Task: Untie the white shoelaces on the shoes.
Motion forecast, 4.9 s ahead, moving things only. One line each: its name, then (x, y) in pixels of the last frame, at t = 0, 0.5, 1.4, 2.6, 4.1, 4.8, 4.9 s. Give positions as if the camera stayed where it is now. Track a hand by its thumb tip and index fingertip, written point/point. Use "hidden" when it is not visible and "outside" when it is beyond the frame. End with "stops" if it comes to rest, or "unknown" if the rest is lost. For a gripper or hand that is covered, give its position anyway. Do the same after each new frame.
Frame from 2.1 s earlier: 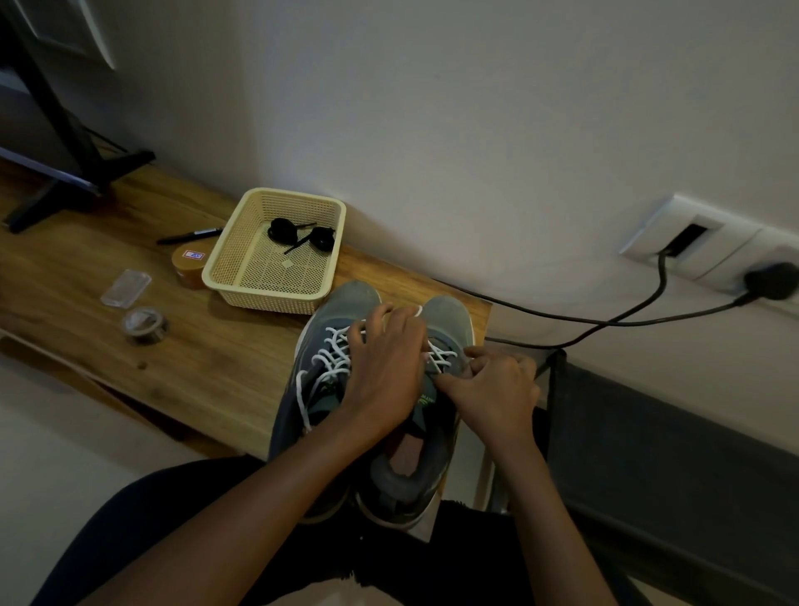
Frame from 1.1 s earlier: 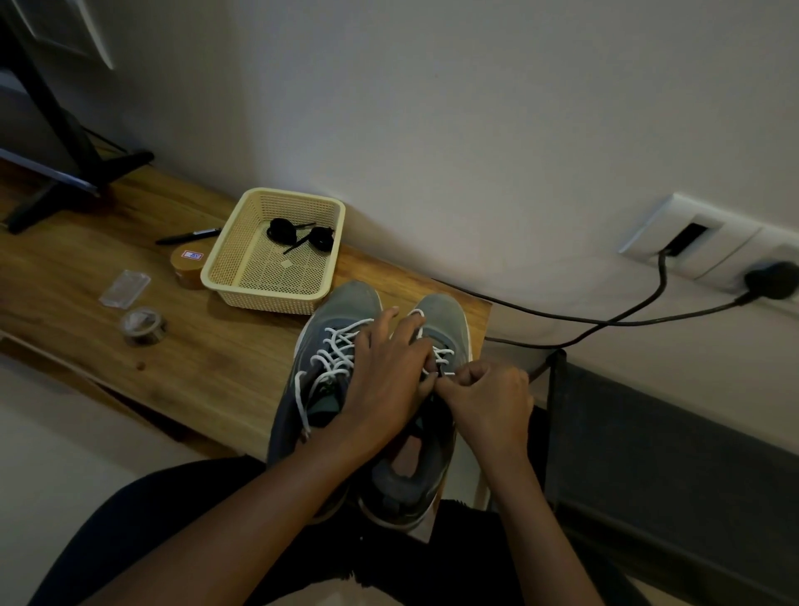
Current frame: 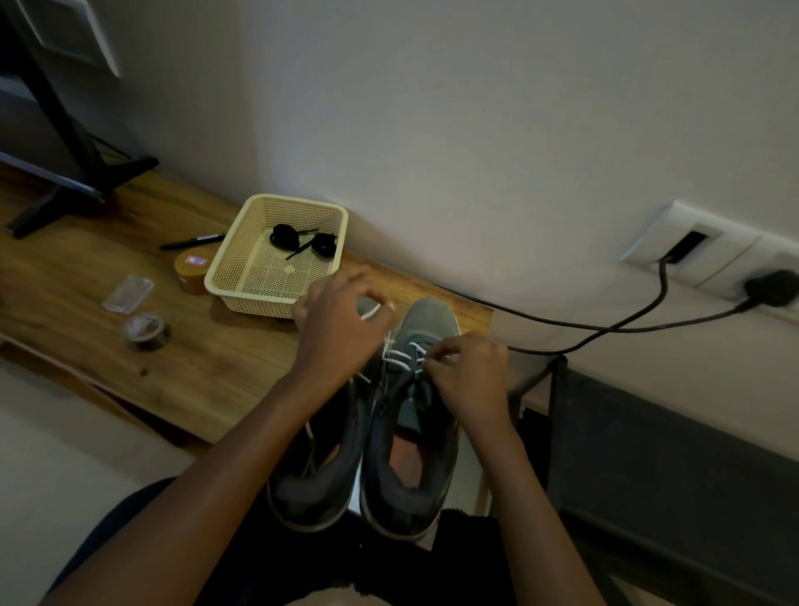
white shoelace: (402, 355) (412, 357) (432, 359) (418, 356) (428, 358) (417, 355) (418, 355)
left hand: (390, 302)/(389, 299) (411, 383)/(392, 385) (414, 371)/(402, 366) (420, 364)/(406, 365) (414, 366)/(404, 364) (419, 365)/(407, 353) (415, 365)/(407, 353)
right hand: (426, 354)/(424, 354) (437, 353)/(433, 360) (461, 353)/(462, 354) (427, 362)/(424, 356) (463, 352)/(461, 352) (424, 367)/(423, 360) (432, 359)/(431, 358)

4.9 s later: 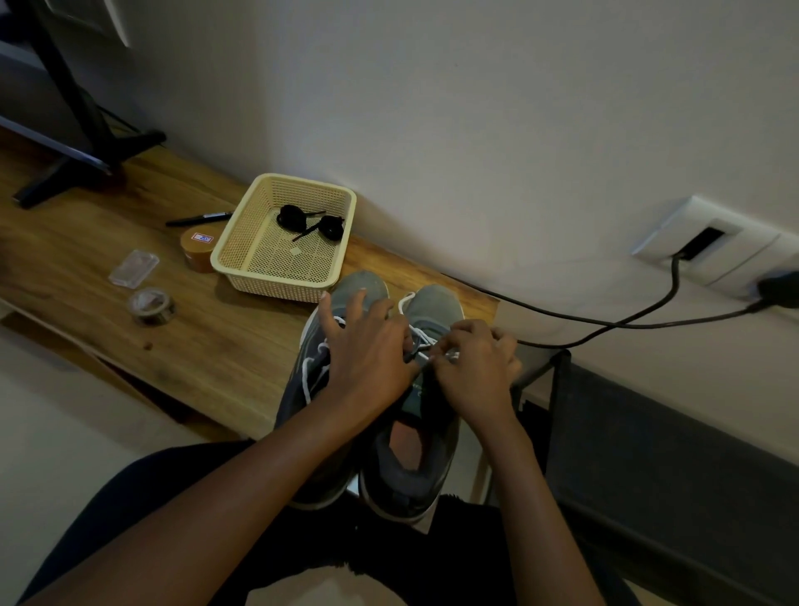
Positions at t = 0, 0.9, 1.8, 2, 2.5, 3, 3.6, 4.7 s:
white shoelace: (422, 342) (445, 349) stops
left hand: (419, 351)/(411, 339) (433, 338)/(433, 330) (427, 321)/(425, 309) (440, 348)/(451, 331) (429, 319)/(432, 306) (440, 333)/(436, 325) (438, 347)/(445, 328) (433, 346)/(438, 330)
right hand: (436, 346)/(435, 345) (445, 352)/(453, 365) (452, 356)/(459, 347) (450, 349)/(476, 315) (453, 352)/(464, 337) (453, 350)/(465, 325) (459, 356)/(454, 342) (457, 352)/(457, 343)

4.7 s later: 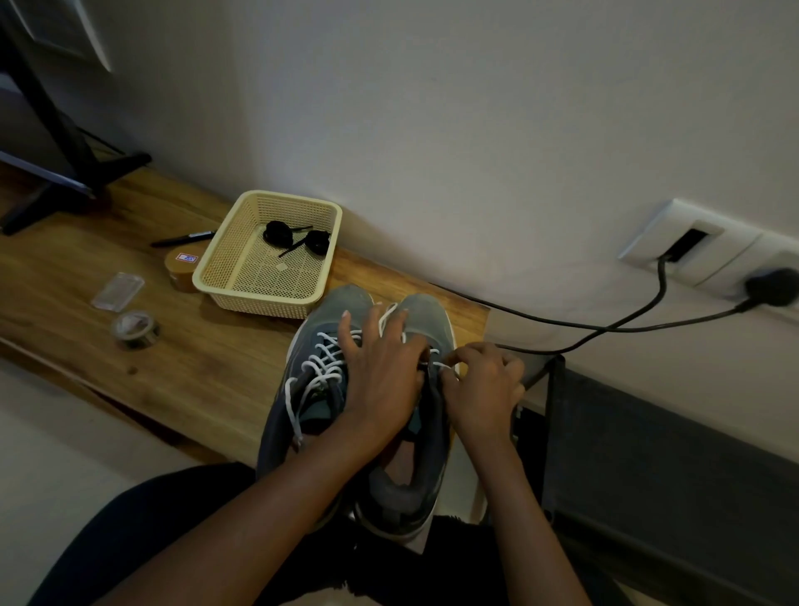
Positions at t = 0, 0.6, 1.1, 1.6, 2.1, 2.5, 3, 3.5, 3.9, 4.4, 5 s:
white shoelace: (433, 359) (431, 354) (432, 356) (427, 351) (432, 357) (432, 358) (427, 354) (421, 351) (387, 343) (399, 345) (417, 348)
white shoelace: (322, 365) (322, 365) (322, 365) (322, 365) (322, 365) (322, 365) (322, 365) (322, 365) (277, 339) (284, 353) (284, 353)
left hand: (421, 359)/(427, 342) (408, 331)/(412, 333) (416, 346)/(421, 344) (406, 329)/(409, 329) (423, 352)/(424, 345) (424, 358)/(426, 344) (410, 345)/(410, 343) (402, 306)/(407, 309) (373, 305)/(370, 280) (416, 351)/(395, 355) (420, 357)/(399, 361)
right hand: (446, 364)/(446, 354) (447, 365)/(445, 354) (446, 361)/(445, 355) (445, 364)/(444, 356) (444, 365)/(447, 361) (445, 368)/(445, 353) (445, 367)/(432, 352) (444, 353)/(432, 346) (418, 349)/(408, 343) (413, 351)/(409, 350) (431, 344)/(427, 332)

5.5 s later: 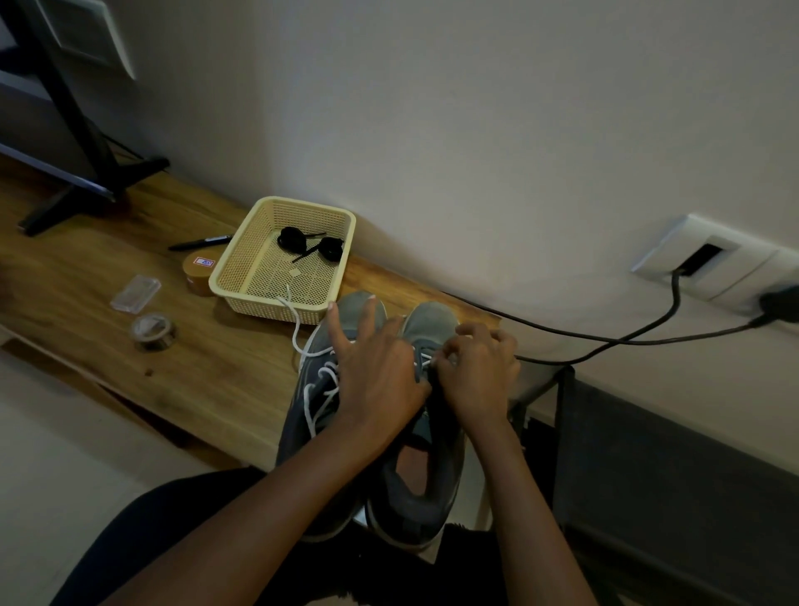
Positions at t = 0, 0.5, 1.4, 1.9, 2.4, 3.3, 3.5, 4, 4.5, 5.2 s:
white shoelace: (427, 357) (429, 362) (424, 350) (443, 362) (425, 358) (435, 358) (438, 358) (426, 362) (436, 359) (422, 359)
left hand: (426, 370)/(412, 354) (427, 358)/(413, 349) (423, 357)/(409, 358) stops
right hand: (442, 348)/(441, 349) (439, 361)/(433, 350) (439, 358)/(431, 349) (496, 356)/(488, 354) (445, 353)/(445, 350) (472, 348)/(470, 344) (476, 349)/(473, 343) (436, 355)/(433, 352) (466, 346)/(462, 340) (432, 363)/(429, 361)

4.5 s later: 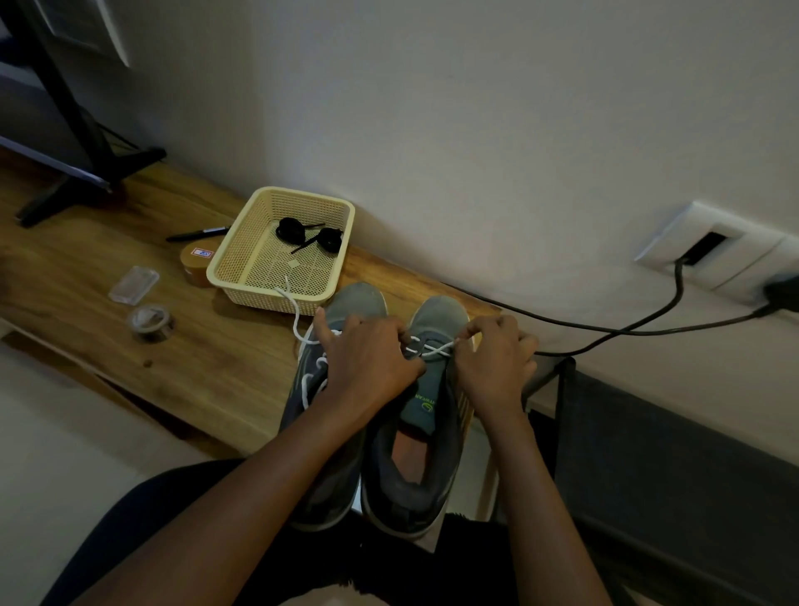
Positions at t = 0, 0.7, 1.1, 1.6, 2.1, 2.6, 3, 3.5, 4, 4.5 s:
white shoelace: (436, 349) (422, 349) (422, 350) (426, 350) (466, 357) (450, 344) (438, 339) (440, 337) (439, 345) (437, 333)
left hand: (421, 347)/(406, 333) (418, 347)/(407, 339) (411, 347)/(409, 340) (402, 343)/(405, 342) (436, 347)/(437, 330) (437, 337)/(432, 337) (425, 317)/(425, 315) (432, 318)/(433, 313) (438, 343)/(440, 332) (414, 307)/(421, 303)
right hand: (466, 336)/(462, 330) (432, 353)/(428, 351) (436, 357)/(430, 363) (457, 357)/(443, 362) (472, 315)/(465, 313) (446, 340)/(469, 356) (432, 351)/(454, 361) (444, 352)/(453, 355) (443, 349)/(457, 342) (447, 351)/(451, 362)

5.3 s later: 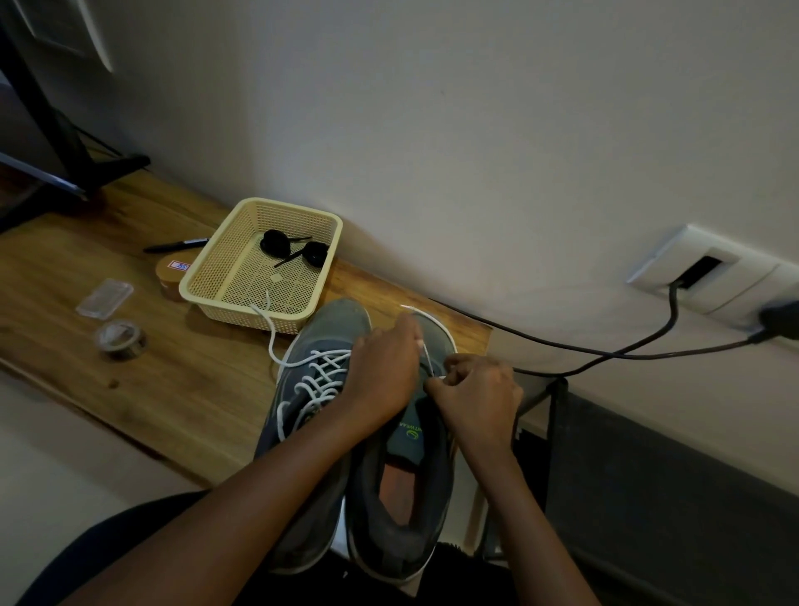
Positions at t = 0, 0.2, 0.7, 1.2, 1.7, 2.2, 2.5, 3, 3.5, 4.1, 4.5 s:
white shoelace: (428, 359) (426, 356) (425, 369) (429, 364) (440, 355) (422, 351) (405, 288) (414, 317) (424, 372) (426, 375) (429, 377)
left hand: (417, 334)/(420, 338) (411, 319)/(415, 320) (418, 343)/(419, 339) (417, 346)/(421, 347) (426, 359)/(431, 356) (411, 332)/(408, 317) (404, 336)/(419, 314) (419, 355)/(422, 353) (407, 333)/(415, 321) (433, 377)/(430, 369) (425, 365)/(420, 368)

